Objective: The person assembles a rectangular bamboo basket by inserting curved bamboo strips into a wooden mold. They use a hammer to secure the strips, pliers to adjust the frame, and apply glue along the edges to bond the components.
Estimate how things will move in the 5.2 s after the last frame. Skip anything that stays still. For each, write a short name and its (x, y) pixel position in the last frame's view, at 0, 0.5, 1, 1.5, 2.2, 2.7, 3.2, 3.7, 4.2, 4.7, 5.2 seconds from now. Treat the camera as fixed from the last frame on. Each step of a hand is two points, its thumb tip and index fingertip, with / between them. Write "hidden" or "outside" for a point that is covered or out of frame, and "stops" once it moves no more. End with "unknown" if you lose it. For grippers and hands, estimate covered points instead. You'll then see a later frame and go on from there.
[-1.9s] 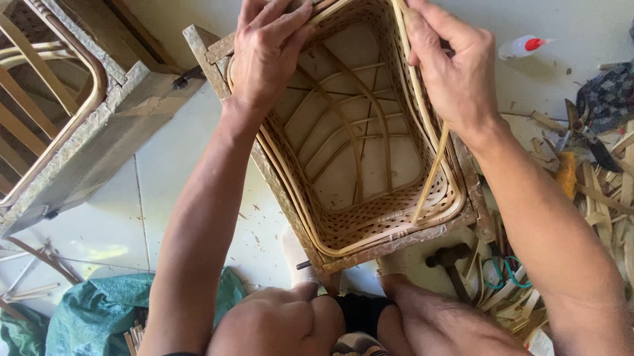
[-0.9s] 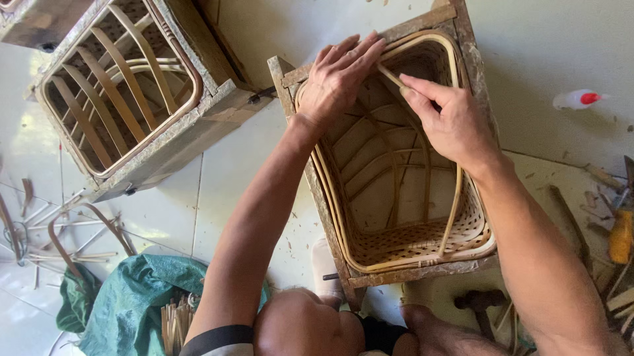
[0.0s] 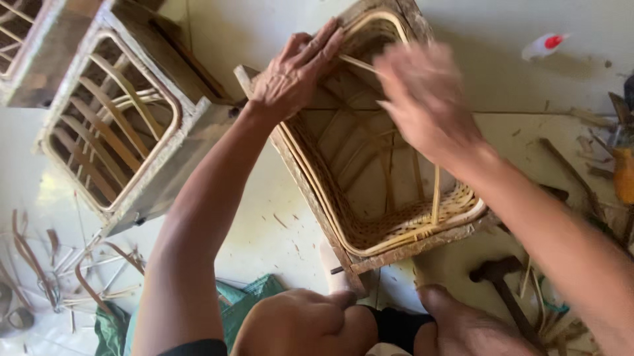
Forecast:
wooden mold with woven bamboo basket: (371, 143) (373, 145) (378, 150) (378, 152) (397, 164) (413, 156) (391, 171) (386, 161) (397, 153) (344, 149) (349, 153)
hammer: (507, 295) (507, 295) (507, 295) (508, 286) (396, 194) (326, 195) (379, 106) (317, 112) (320, 137) (587, 203) (526, 138)
curved bamboo strip: (434, 158) (350, 94) stops
left hand: (305, 70)/(338, 33) (321, 73)/(286, 70) (297, 109)/(272, 115) (290, 122)/(268, 133) (296, 159)/(274, 175) (290, 153)/(274, 162) (288, 142)/(271, 135) (287, 150)/(265, 136) (283, 165)/(270, 166) (325, 216)/(310, 178) (350, 237)/(345, 212)
right hand: (379, 102)/(379, 63) (501, 221)/(515, 195) (550, 180)/(572, 158) (486, 265)/(496, 268) (401, 174)/(391, 211) (323, 166)/(305, 181) (344, 102)/(353, 116) (295, 117)/(314, 130) (312, 154)/(319, 145) (573, 226)/(586, 207) (516, 139)/(517, 148)

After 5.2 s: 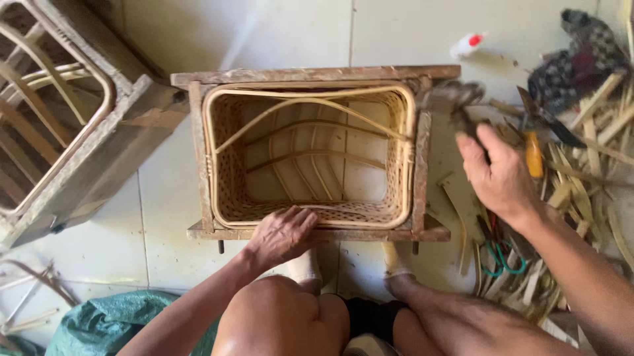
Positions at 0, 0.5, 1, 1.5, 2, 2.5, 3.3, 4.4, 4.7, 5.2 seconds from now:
wooden mold with woven bamboo basket: (312, 156) (342, 149) (329, 145) (337, 153) (343, 140) (310, 160) (316, 158) (305, 162) (307, 164) (336, 166)
hammer: (472, 136) (463, 220) (325, 254) (239, 229) (229, 198) (496, 181) (499, 218) (463, 269) stops
red and black pliers: (492, 229) (492, 229) (492, 229) (492, 229) (492, 229) (492, 229) (492, 229) (516, 211) (502, 218) (549, 209)
left hand: (318, 240)/(311, 215) (334, 232)/(332, 211) (208, 211)/(215, 199) (184, 202)/(229, 190) (190, 202)/(223, 198) (352, 247)/(350, 214) (352, 208)/(352, 189) (382, 93)/(361, 60) (382, 86)/(373, 50) (406, 80)/(413, 47)
right hand: (464, 140)/(465, 147) (406, 199)/(414, 182) (346, 269)/(318, 239) (257, 237)/(236, 210) (233, 214)/(230, 189) (475, 190)/(483, 205) (486, 226)/(486, 220) (510, 227)/(537, 218) (490, 236)/(505, 235) (564, 215)/(544, 199)

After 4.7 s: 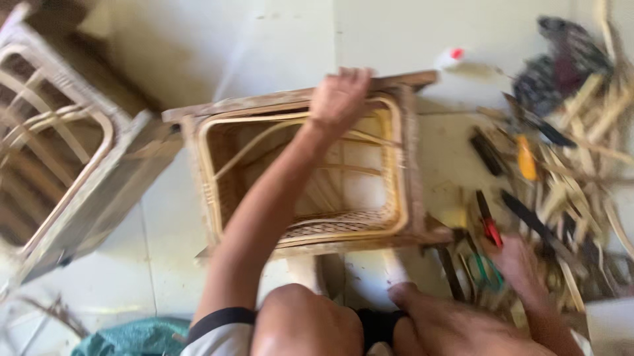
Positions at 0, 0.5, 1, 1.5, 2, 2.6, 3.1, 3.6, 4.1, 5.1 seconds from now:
wooden mold with woven bamboo basket: (305, 173) (333, 175) (313, 177) (312, 179) (309, 171) (313, 169) (302, 166) (310, 166) (313, 171) (319, 164)
red and black pliers: (489, 225) (529, 210) (393, 170) (388, 158) (397, 144) (508, 204) (477, 211) stops
curved bamboo strip: hidden hidden hidden hidden hidden hidden hidden (586, 171) (262, 100) (253, 182)
left hand: (374, 102)/(366, 70) (396, 97)/(402, 68) (385, 89)/(389, 64) (384, 88)/(384, 68) (395, 101)/(381, 70) (362, 107)/(342, 82) (338, 113)/(313, 70) (231, 200)/(212, 193) (227, 199)/(200, 187) (218, 197)/(193, 188)
right hand: (480, 243)/(494, 242) (541, 216)/(523, 202) (397, 180)/(385, 171) (391, 171)/(385, 170) (407, 162)/(401, 159) (495, 222)/(494, 232) (522, 187)/(517, 184) (534, 176)/(538, 163) (289, 124)/(272, 102) (223, 187)/(211, 176)

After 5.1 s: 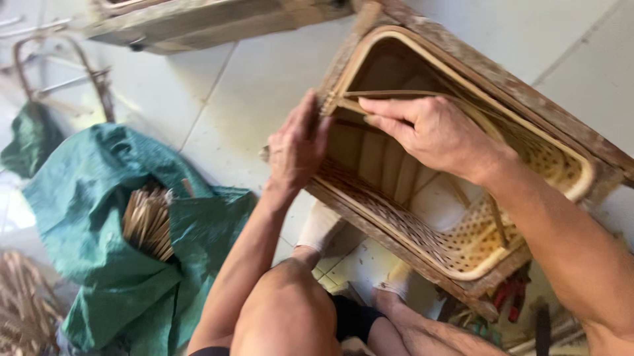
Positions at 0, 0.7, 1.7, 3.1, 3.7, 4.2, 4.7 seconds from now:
wooden mold with woven bamboo basket: (451, 158) (462, 165) (393, 147) (434, 155) (449, 164) (456, 169) (405, 159)
curved bamboo strip: (461, 158) (453, 143) (457, 150) stops
curved bamboo strip: hidden hidden outside (419, 137) (426, 159) (420, 155) (430, 161)
left hand: (330, 118)/(313, 91) (341, 134)/(359, 105) (309, 126)/(299, 108) (320, 131)/(307, 102) (313, 143)/(323, 120) (320, 146)/(337, 124) (316, 158)/(291, 119)
right hand: (374, 122)/(363, 100) (384, 127)/(374, 114) outside/(423, 337) (359, 112)/(350, 85) (351, 149)/(342, 129) (362, 152)/(357, 133) (414, 176)/(442, 157)

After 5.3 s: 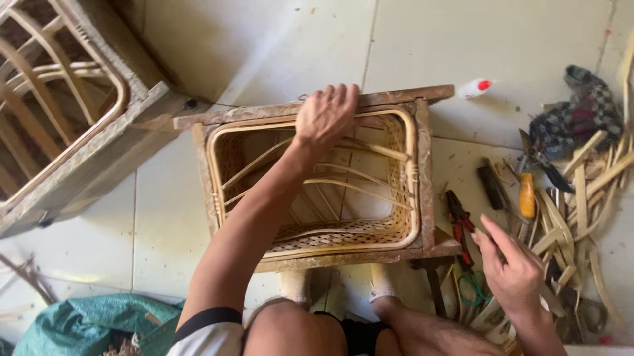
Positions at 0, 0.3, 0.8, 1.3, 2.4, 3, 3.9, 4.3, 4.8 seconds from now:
wooden mold with woven bamboo basket: (315, 180) (292, 170) (301, 155) (307, 147) (309, 163) (309, 162) (278, 156) (298, 164) (307, 164)
red and black pliers: (461, 225) (461, 225) (461, 225) (461, 225) (461, 225) (461, 225) (461, 225) (460, 217) (425, 180)
curved bamboo strip: hidden hidden (615, 151) (631, 172) (398, 162) (389, 161) (389, 150) stops
left hand: (355, 109)/(344, 92) (356, 111)/(326, 86) (321, 242)/(331, 193) (323, 236)/(326, 201) (331, 238)/(335, 216) (357, 105)/(320, 75) (322, 93)/(307, 72) (341, 93)/(343, 70) (364, 100)/(346, 71)
right hand: (482, 231)/(486, 215) (474, 229)/(479, 217) (570, 168)/(569, 169) (585, 199)/(592, 200) (394, 128)/(395, 105) (371, 125)/(371, 109) (478, 251)/(490, 237) (448, 236)/(475, 223) (437, 199)/(414, 188)

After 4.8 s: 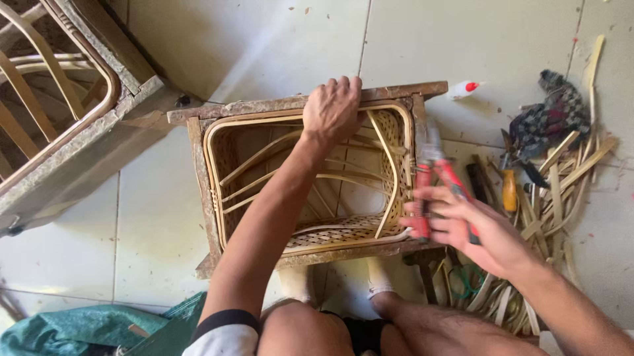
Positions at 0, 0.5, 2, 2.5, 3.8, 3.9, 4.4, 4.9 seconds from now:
wooden mold with woven bamboo basket: (309, 178) (315, 183) (321, 168) (278, 175) (335, 169) (333, 169) (339, 177) (302, 170)
red and black pliers: (439, 188) (401, 164) (471, 209) stops
curved bamboo strip: hidden hidden hidden hidden (382, 167) (381, 168) (383, 174) (368, 167)
left hand: (365, 115)/(347, 89) (353, 108)/(351, 94) (300, 250)/(308, 213) (295, 258)/(299, 236) (340, 264)/(337, 235) (339, 264)/(336, 236) (334, 121)/(352, 89) (311, 118)/(326, 85)
right hand: (445, 205)/(421, 196) (406, 168)/(387, 167) (465, 233)/(481, 225) (534, 192)/(533, 190) (361, 134)/(358, 115) (364, 134)/(361, 115) (359, 140)/(357, 121) (345, 156)/(349, 131)

